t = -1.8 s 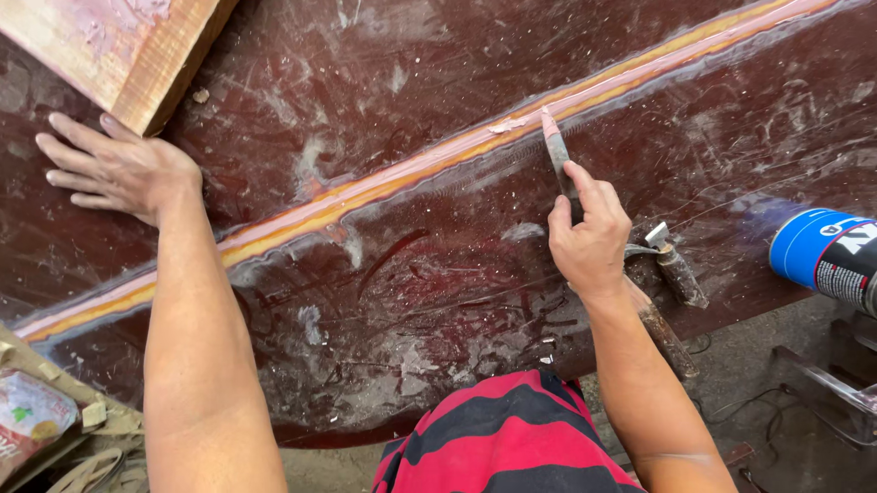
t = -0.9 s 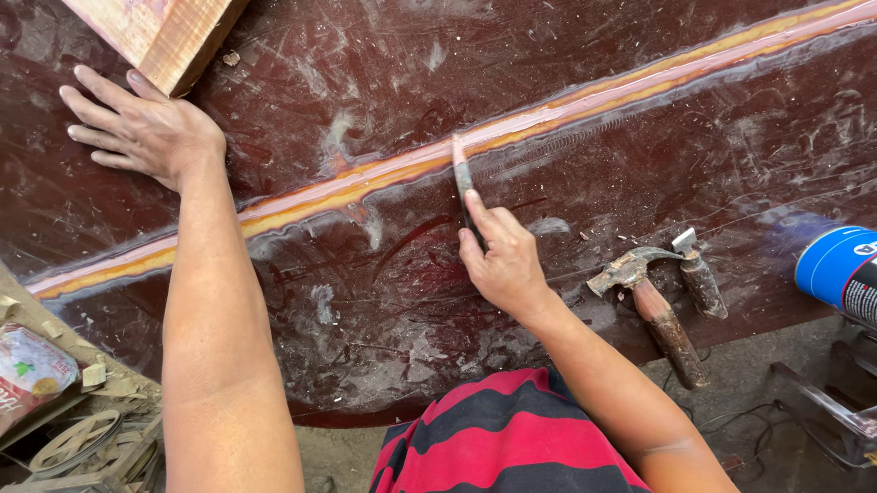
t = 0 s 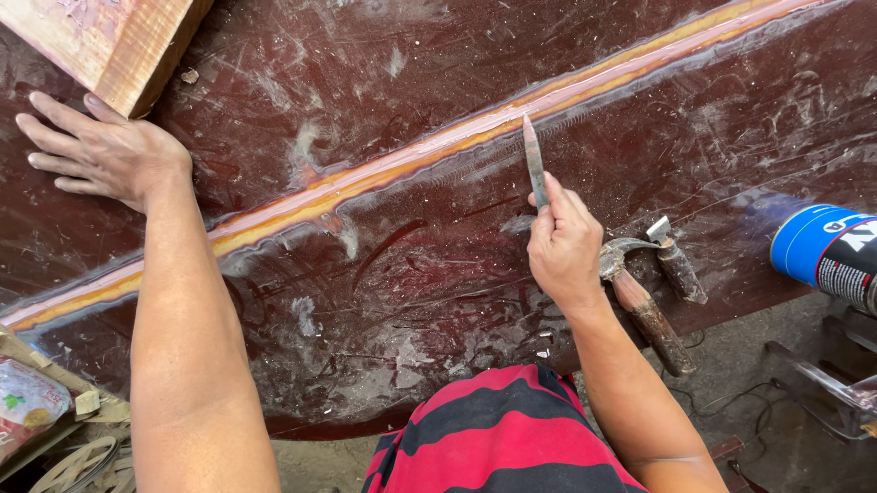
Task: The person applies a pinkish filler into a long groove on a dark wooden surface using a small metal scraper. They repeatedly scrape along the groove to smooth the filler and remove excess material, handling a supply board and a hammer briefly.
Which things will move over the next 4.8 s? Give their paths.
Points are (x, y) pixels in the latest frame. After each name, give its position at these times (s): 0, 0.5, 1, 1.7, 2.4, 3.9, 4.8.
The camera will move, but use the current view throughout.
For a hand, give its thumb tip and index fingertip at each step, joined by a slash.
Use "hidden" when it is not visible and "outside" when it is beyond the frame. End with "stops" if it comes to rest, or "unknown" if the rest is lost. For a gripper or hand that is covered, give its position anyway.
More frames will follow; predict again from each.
narrow metal scraper blade: (536, 163) (486, 180) (602, 144) (590, 145) (583, 143) (693, 107) (765, 79)
left hand: (87, 105)/(33, 98) (84, 106)/(31, 101) (83, 109)/(29, 101) (79, 105)/(27, 99) (73, 106)/(20, 100) (77, 108)/(69, 127) (77, 121)/(71, 139)
right hand: (549, 203)/(544, 171) (510, 222)/(501, 185) (610, 191)/(614, 148) (596, 195)/(599, 150) (579, 195)/(582, 150) (696, 155)/(704, 110) (768, 123)/(776, 73)

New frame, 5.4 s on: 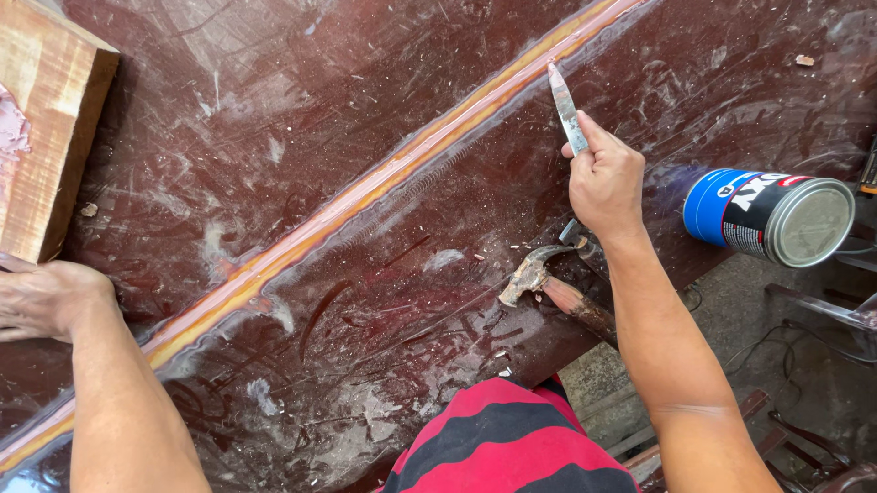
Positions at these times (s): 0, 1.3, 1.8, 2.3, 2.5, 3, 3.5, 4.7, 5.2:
narrow metal scraper blade: (566, 111) (418, 220) (420, 215) (422, 170) (431, 169) (428, 204) (385, 232) (377, 262) (396, 270)
left hand: (4, 259)/(12, 276) (31, 253)/outside outside outside outside outside (5, 256)/outside outside outside
right hand: (589, 148)/(580, 109) (450, 258)/(433, 221) (449, 240)/(431, 214) (450, 202)/(434, 164) (462, 206)/(446, 171) (454, 239)/(439, 203) (415, 273)/(399, 233) (427, 309)/(407, 280) (415, 311)/(407, 273)

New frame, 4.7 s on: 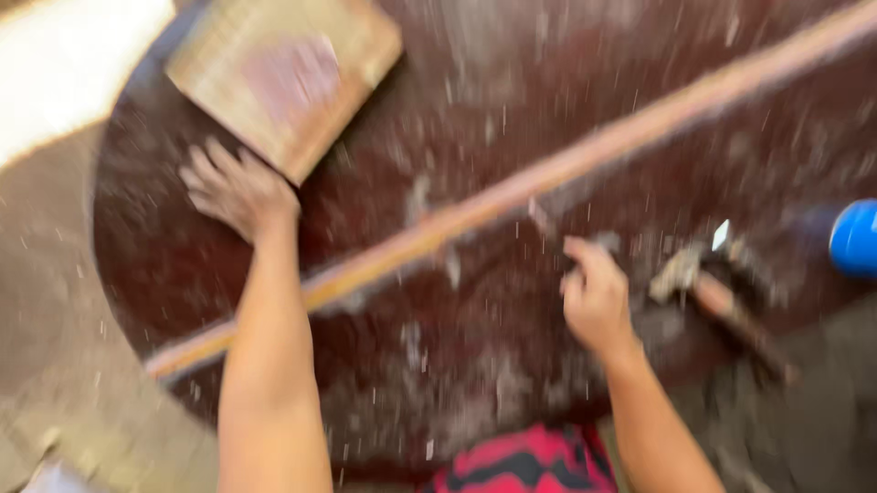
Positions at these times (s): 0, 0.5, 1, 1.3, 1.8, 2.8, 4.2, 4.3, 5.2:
narrow metal scraper blade: (548, 230) (543, 255) (550, 262) (504, 269) (526, 254) (522, 256) (478, 268) (471, 270) (509, 257)
right hand: (580, 275)/(570, 247) (552, 292)/(552, 258) (551, 297)/(554, 263) (513, 306)/(516, 269) (537, 290)/(533, 257) (535, 286)/(533, 266) (480, 308)/(483, 281) (471, 309)/(475, 282) (529, 281)/(521, 263)

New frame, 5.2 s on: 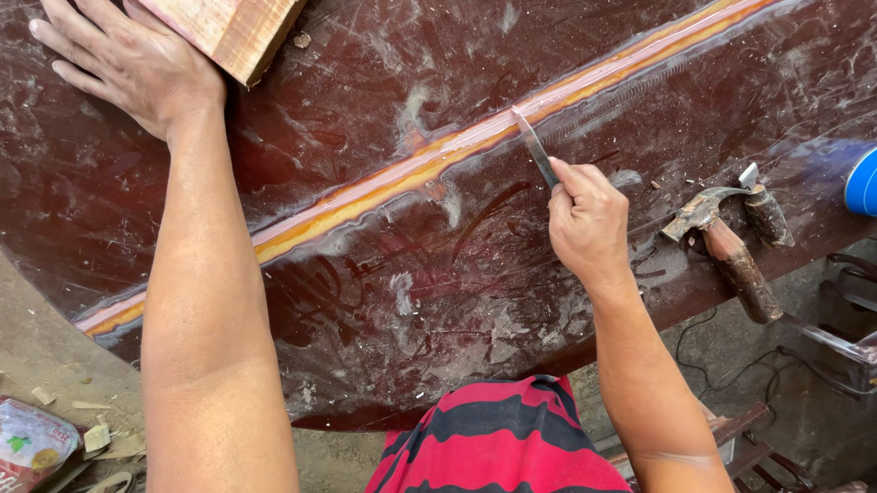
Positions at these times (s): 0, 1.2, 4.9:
narrow metal scraper blade: (537, 151) (497, 182) (399, 216)
left hand: outside (135, 1)/outside (172, 12)/(93, 17)
right hand: (563, 182)/(553, 157) (519, 223)/(514, 189) (445, 248)/(431, 215)

